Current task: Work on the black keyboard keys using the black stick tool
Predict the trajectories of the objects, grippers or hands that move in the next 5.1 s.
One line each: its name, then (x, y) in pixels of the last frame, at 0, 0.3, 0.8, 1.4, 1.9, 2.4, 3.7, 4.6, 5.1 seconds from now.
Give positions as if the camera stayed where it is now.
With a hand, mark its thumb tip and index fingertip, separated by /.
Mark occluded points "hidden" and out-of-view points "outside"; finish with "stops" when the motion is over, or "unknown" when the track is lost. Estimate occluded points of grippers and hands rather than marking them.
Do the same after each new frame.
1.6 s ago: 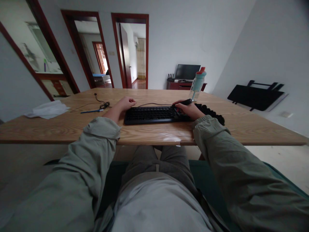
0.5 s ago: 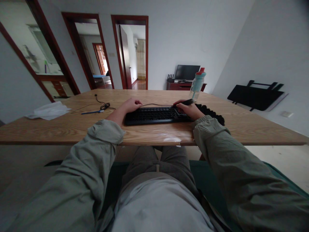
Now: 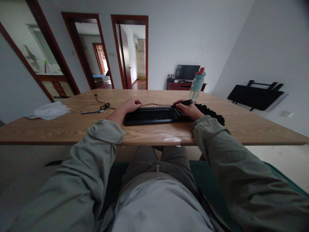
black stick tool: (183, 104) (184, 104) (183, 104) (183, 103) (183, 102) (182, 102) (178, 105) (174, 112) (174, 99)
left hand: (141, 106)/(142, 106) (147, 106)/(148, 106) (164, 111)/(167, 111) (167, 109)/(168, 109) (167, 109)/(168, 110) (168, 109)/(167, 109) (165, 110)/(165, 110) (160, 109)/(160, 108) (162, 109)/(164, 108)
right hand: (176, 105)/(173, 105) (176, 105)/(174, 106) (176, 105)/(173, 106) (177, 104)/(174, 105) (177, 102)/(175, 104) (177, 102)/(175, 104) (174, 108)/(172, 107) (170, 114)/(169, 111) (168, 106)/(169, 106)

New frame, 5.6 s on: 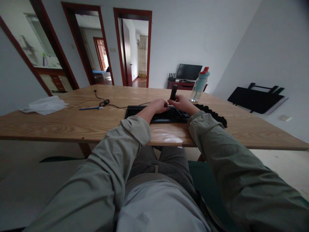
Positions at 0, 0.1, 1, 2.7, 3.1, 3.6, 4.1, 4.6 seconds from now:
black stick tool: (173, 96) (173, 95) (171, 95) hidden (191, 98) (185, 101) (183, 100) (182, 101)
left hand: (168, 108)/(167, 109) (168, 109)/(167, 109) (168, 110)/(166, 108) (143, 99)/(142, 104) (143, 100)/(142, 104) (143, 100)/(142, 104) (143, 100)/(143, 104) (149, 103)/(148, 106)
right hand: (168, 102)/(169, 103) (169, 99)/(169, 101) (166, 95)/(166, 99) unknown

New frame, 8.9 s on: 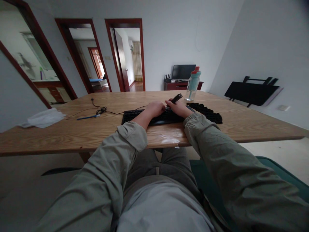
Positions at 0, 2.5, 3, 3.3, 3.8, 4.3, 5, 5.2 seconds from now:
black stick tool: (174, 101) (172, 101) (170, 97) stops
left hand: (164, 110)/(163, 111) (164, 111)/(164, 111) (164, 111)/(163, 111) (165, 111)/(163, 111) (164, 111)/(163, 110) (154, 108)/(155, 108) (151, 108)/(150, 109) (151, 108)/(150, 109)
right hand: (166, 102)/(167, 105) (168, 112)/(165, 109) (167, 111)/(166, 109) (165, 100)/(164, 97) (161, 98)/(161, 101) (163, 97)/(161, 100) (166, 95)/(164, 98) unknown

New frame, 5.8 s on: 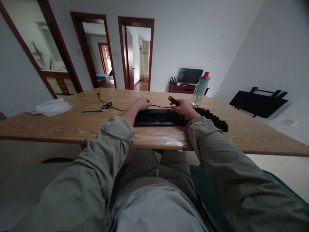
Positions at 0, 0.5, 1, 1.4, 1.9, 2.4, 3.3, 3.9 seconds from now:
black stick tool: (175, 102) (172, 105) (253, 114) (252, 137) (238, 129) (190, 105) (175, 99) (166, 111)
left hand: (150, 105)/(150, 107) (134, 104)/(134, 106) (127, 107)/(129, 106) (123, 111)/(124, 111) (119, 110)/(120, 111) (121, 98)/(122, 96) (123, 103)/(125, 106) (115, 99)/(117, 103)
right hand: (171, 105)/(171, 105) (170, 109)/(170, 108) (239, 118)/(239, 119) (238, 135)/(237, 137) (232, 130)/(230, 132) (186, 105)/(185, 108) (166, 100)/(169, 98) (160, 109)/(161, 108)

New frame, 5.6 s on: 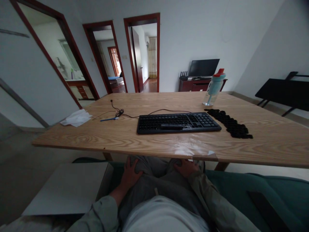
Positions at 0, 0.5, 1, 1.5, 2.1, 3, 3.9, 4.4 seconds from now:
black stick tool: (173, 127) (173, 127) (173, 127) (173, 127) (173, 127) (173, 127) (197, 108) (192, 110)
left hand: (141, 171)/(136, 160) (142, 181)/(136, 168) (141, 179)/(138, 174) (140, 170)/(139, 162) (143, 188)/(143, 184) (161, 167)/(188, 143) (132, 113)/(133, 111) (132, 114)/(133, 112)

